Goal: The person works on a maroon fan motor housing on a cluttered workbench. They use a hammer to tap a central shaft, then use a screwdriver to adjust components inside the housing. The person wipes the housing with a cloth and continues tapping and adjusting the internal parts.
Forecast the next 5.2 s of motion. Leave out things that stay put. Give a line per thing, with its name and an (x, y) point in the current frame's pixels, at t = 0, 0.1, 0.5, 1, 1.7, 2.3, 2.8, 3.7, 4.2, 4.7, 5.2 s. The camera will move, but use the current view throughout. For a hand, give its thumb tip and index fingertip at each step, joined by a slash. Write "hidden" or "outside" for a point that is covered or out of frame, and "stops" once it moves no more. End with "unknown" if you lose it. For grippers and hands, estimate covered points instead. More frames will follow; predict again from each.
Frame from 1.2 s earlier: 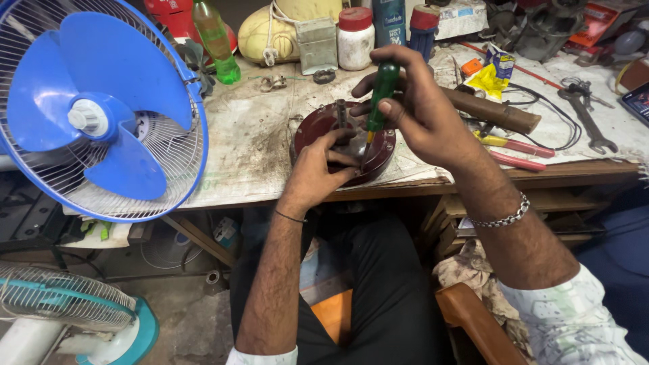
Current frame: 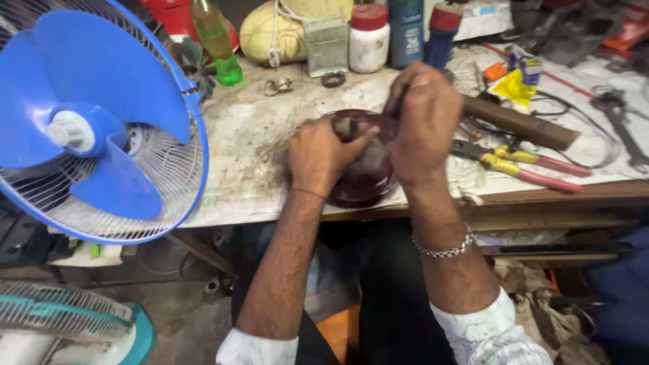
green-handled screwdriver: (394, 114) (387, 115) (453, 89) (461, 106) (432, 121) (404, 127) (408, 107) (443, 111) (428, 117) (403, 136) (386, 140)
left hand: (372, 140)/(331, 134) (369, 139)/(320, 142) (354, 216)/(332, 177) (394, 198)/(383, 176) (387, 192)/(384, 183) (371, 154)/(351, 128) (374, 129)/(346, 116) (396, 199)/(383, 171) (382, 197)/(381, 185) (377, 196)/(382, 181) (374, 196)/(378, 180)
right hand: (422, 80)/(395, 114) (412, 80)/(391, 101) (444, 100)/(496, 31) (446, 117)/(506, 45) (421, 136)/(458, 62) (408, 75)/(395, 79) (420, 63)/(409, 107) (429, 128)/(485, 58) (407, 134)/(452, 62) (381, 155)/(419, 89) (399, 99)/(394, 88)

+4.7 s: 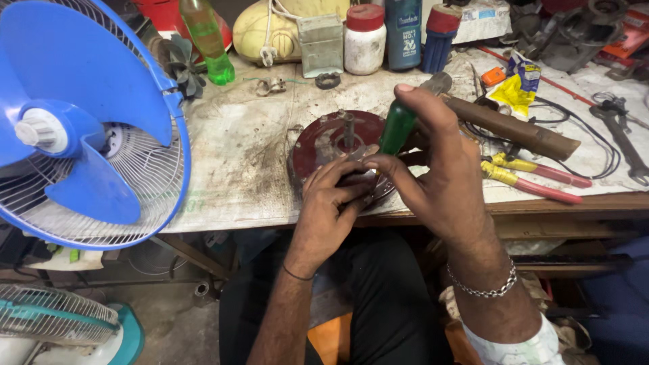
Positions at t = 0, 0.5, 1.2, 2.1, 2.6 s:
green-handled screwdriver: (392, 140) (373, 144) hidden (578, 155) (581, 155)
left hand: (367, 201)/(372, 185) (364, 201)/(369, 185) (370, 147)/(333, 118) (275, 203)/(245, 175) (257, 186)/(255, 166)
right hand: (370, 160)/(408, 90) (386, 101)/(383, 89) (401, 72)/(384, 105) outside/(633, 127) outside

